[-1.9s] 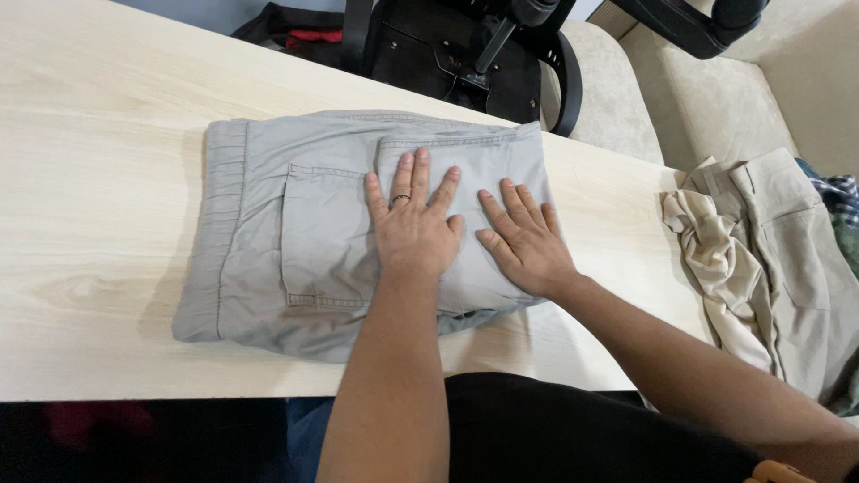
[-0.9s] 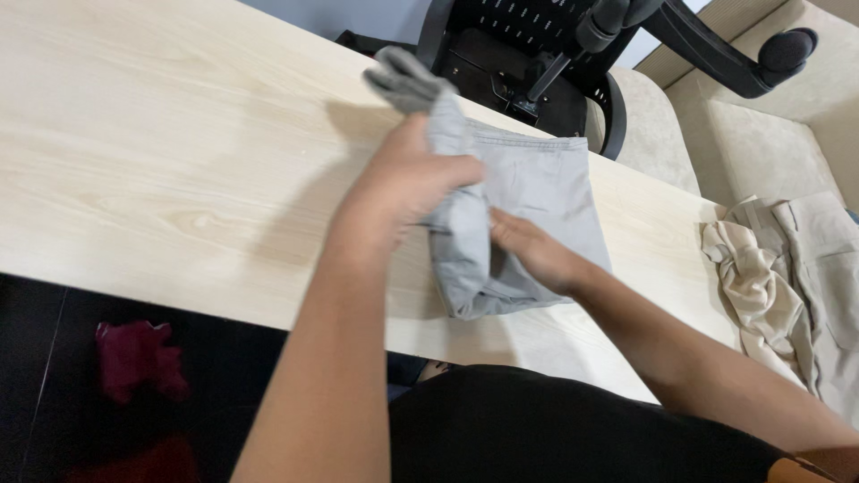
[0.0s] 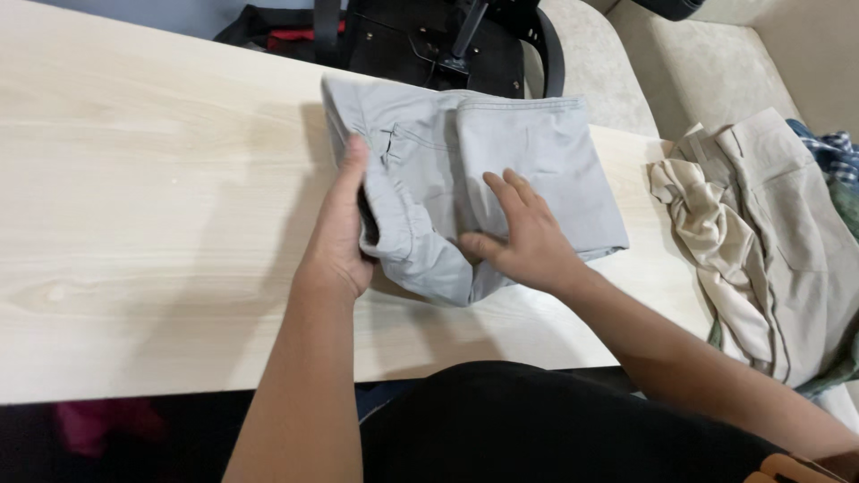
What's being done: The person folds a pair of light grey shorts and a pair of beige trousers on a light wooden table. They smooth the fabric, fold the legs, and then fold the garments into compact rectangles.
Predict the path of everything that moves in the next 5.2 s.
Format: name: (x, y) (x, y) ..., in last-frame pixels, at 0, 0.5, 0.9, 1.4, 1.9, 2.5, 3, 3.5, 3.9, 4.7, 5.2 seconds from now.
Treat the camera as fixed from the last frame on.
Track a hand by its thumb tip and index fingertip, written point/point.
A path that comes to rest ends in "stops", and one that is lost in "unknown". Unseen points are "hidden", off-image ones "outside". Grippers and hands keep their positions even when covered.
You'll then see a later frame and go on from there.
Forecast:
light grey shorts: (463, 181) (429, 175) (318, 191) (301, 190) (315, 195) (342, 190) (348, 194) (367, 213) (342, 214) (276, 205) (271, 197)
left hand: (355, 146)/(382, 154) (213, 178)/(187, 140) (81, 166)/outside (509, 199)/(459, 190) (563, 168)/(547, 158) (507, 196)/(485, 151) (530, 179)/(532, 124) (532, 214)/(515, 177) (515, 113)/(517, 137) (409, 230)/(379, 175) (403, 219)/(376, 167)
right hand: (469, 241)/(492, 178) (672, 141)/(669, 92) (601, 216)/(615, 182) (521, 269)/(518, 220) (537, 254)/(568, 204) (614, 268)/(584, 228) (572, 228)/(581, 203) (643, 204)/(642, 191) (567, 222)/(570, 175) (455, 258)/(464, 209) (463, 240)/(462, 214)

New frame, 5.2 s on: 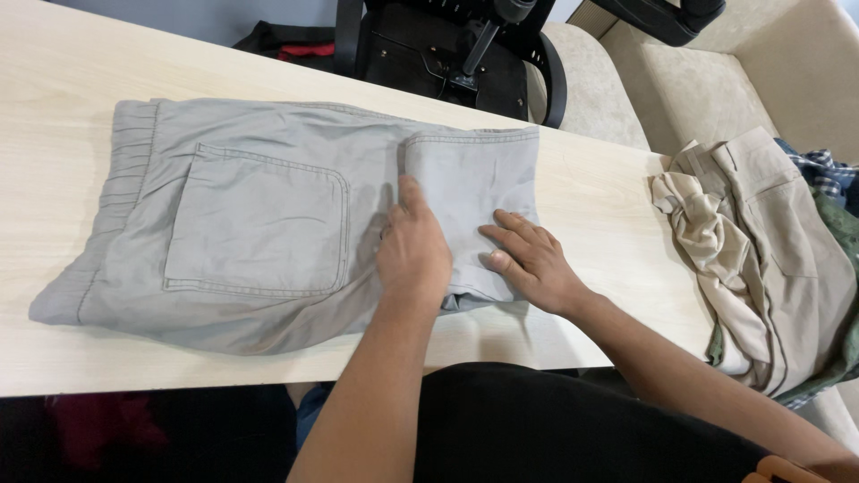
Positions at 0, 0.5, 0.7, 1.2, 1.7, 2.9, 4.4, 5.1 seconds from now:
light grey shorts: (309, 221) (303, 239) (303, 239) (303, 239) (309, 225) (379, 222) (389, 214) (409, 215)
left hand: (433, 238)/(405, 188) (459, 233)/(438, 181) (465, 239)/(441, 183) (476, 240)/(440, 182) (462, 226)/(438, 183) (464, 231)/(447, 179) (342, 165)/(283, 145) (400, 216)/(385, 168)
right hand: (492, 258)/(486, 230) (483, 228)/(487, 196) (470, 206)/(483, 163) (476, 254)/(467, 214) (529, 249)/(557, 239) (584, 227)/(584, 215) (391, 332)/(362, 284) (407, 196)/(422, 144)

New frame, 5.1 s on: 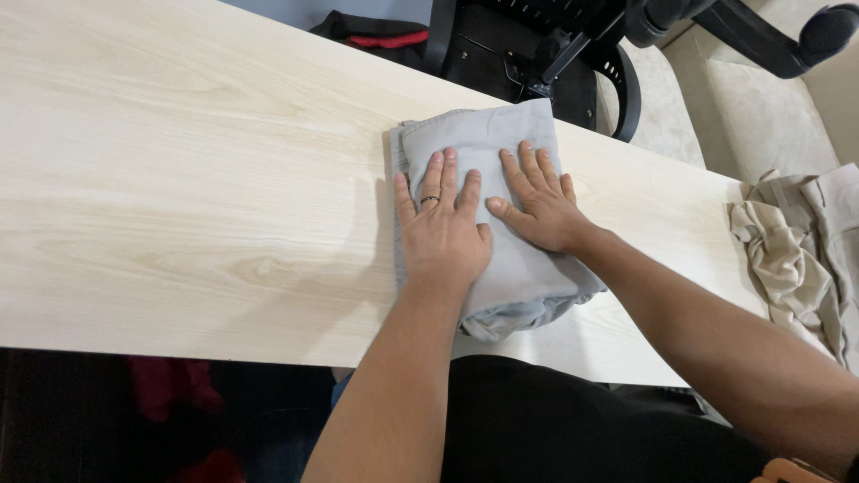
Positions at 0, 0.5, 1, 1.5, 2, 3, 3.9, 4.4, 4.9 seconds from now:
light grey shorts: (490, 221) (470, 211) (474, 214) (478, 206) (551, 178) (499, 218) (365, 184) (238, 109) (186, 88)
left hand: (485, 222)/(475, 173) (467, 204)/(460, 158) (442, 220)/(369, 201) (457, 187)/(440, 192) (601, 37)/(553, 6) (459, 207)/(394, 179) (249, 173)/(199, 168) (192, 179)/(141, 143) (144, 170)/(93, 133)
right hand: (490, 202)/(505, 153) (482, 279)/(477, 226) (480, 291)/(467, 228) (504, 302)/(511, 234) (670, 185)/(624, 176) (584, 245)/(602, 214) (430, 230)/(442, 194) (281, 227)/(279, 154) (261, 201)/(245, 148)

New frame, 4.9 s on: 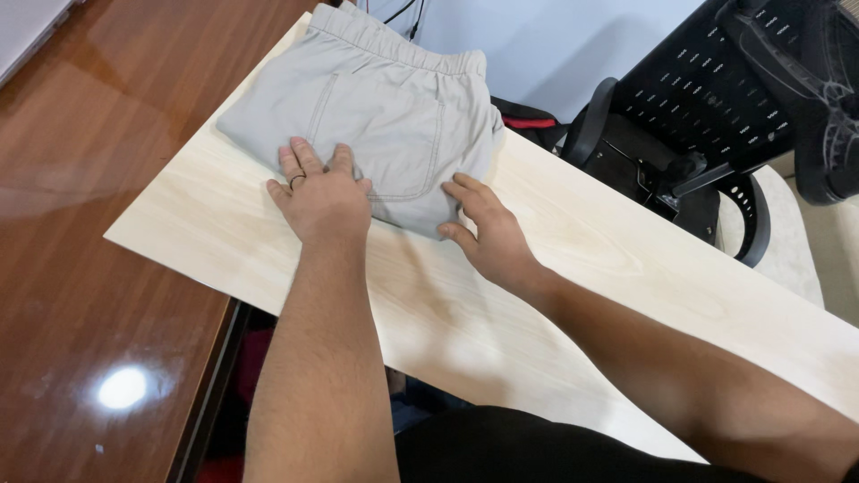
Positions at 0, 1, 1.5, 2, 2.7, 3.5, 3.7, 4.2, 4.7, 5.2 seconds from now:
light grey shorts: (369, 121) (333, 95) (321, 83) stops
left hand: (367, 183)/(341, 148) (420, 190)/(395, 159) (562, 239)/(539, 217) (663, 323)/(639, 297) (738, 390)/(738, 378) (811, 420)/(800, 414) (817, 421)/(807, 413) outside outside outside
right hand: (443, 230)/(445, 188) (492, 225)/(494, 194) (639, 260)/(627, 249) (732, 353)/(719, 341) (824, 436)/(806, 420) outside outside outside outside outside

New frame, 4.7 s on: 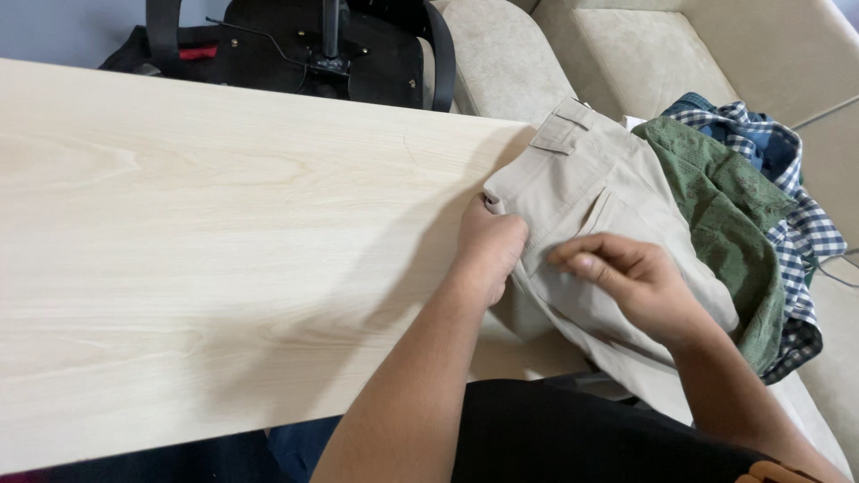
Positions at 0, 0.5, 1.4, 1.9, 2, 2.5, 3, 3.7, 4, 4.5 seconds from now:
beige trousers: (611, 235) (523, 237) (441, 282) (299, 279) (251, 273) (73, 214) outside (79, 218) (121, 202) (104, 111)
left hand: (521, 228)/(515, 199) (411, 118)/(392, 66) (405, 183)/(270, 159) (346, 207)/(339, 173) (297, 188)/(300, 153) (19, 160)/(53, 117) (48, 117)/(40, 103) (171, 229)/(208, 186) (173, 223)/(196, 218) (177, 107)/(167, 93)
right hand: (580, 264)/(561, 260) (627, 245)/(635, 219) (507, 247)/(506, 249) (425, 262)/(415, 253) (414, 260)/(411, 249) (372, 351)/(363, 339) (491, 46)/(473, 34) (370, 296)/(364, 231) (402, 324)/(396, 266) (498, 97)/(499, 63)

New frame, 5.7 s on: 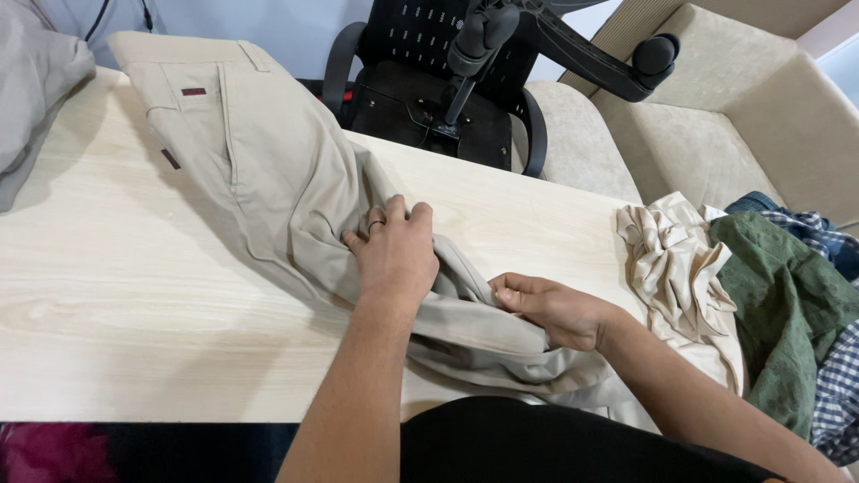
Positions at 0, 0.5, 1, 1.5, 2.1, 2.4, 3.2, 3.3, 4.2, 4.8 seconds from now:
beige trousers: (369, 255) (393, 232) (397, 217) (394, 206) (385, 219) (397, 228) (378, 228) (369, 228) (373, 295) (384, 229)
left hand: (417, 245)/(424, 220) (399, 193)/(387, 175) (419, 252)/(372, 189) (370, 268)/(381, 249) (529, 238)/(543, 217) (506, 162)/(504, 164) (294, 240)/(269, 220) (271, 240)/(262, 227) (281, 202)/(236, 180) (235, 219)/(234, 209)
right hand: (501, 292)/(487, 301) (540, 271)/(544, 270) (653, 213)/(667, 212) (744, 168)/(711, 170) (583, 253)/(567, 259) (652, 261)/(629, 258) (507, 343)/(491, 304) (509, 339)/(492, 311) (517, 244)/(516, 249) (612, 184)/(628, 167)

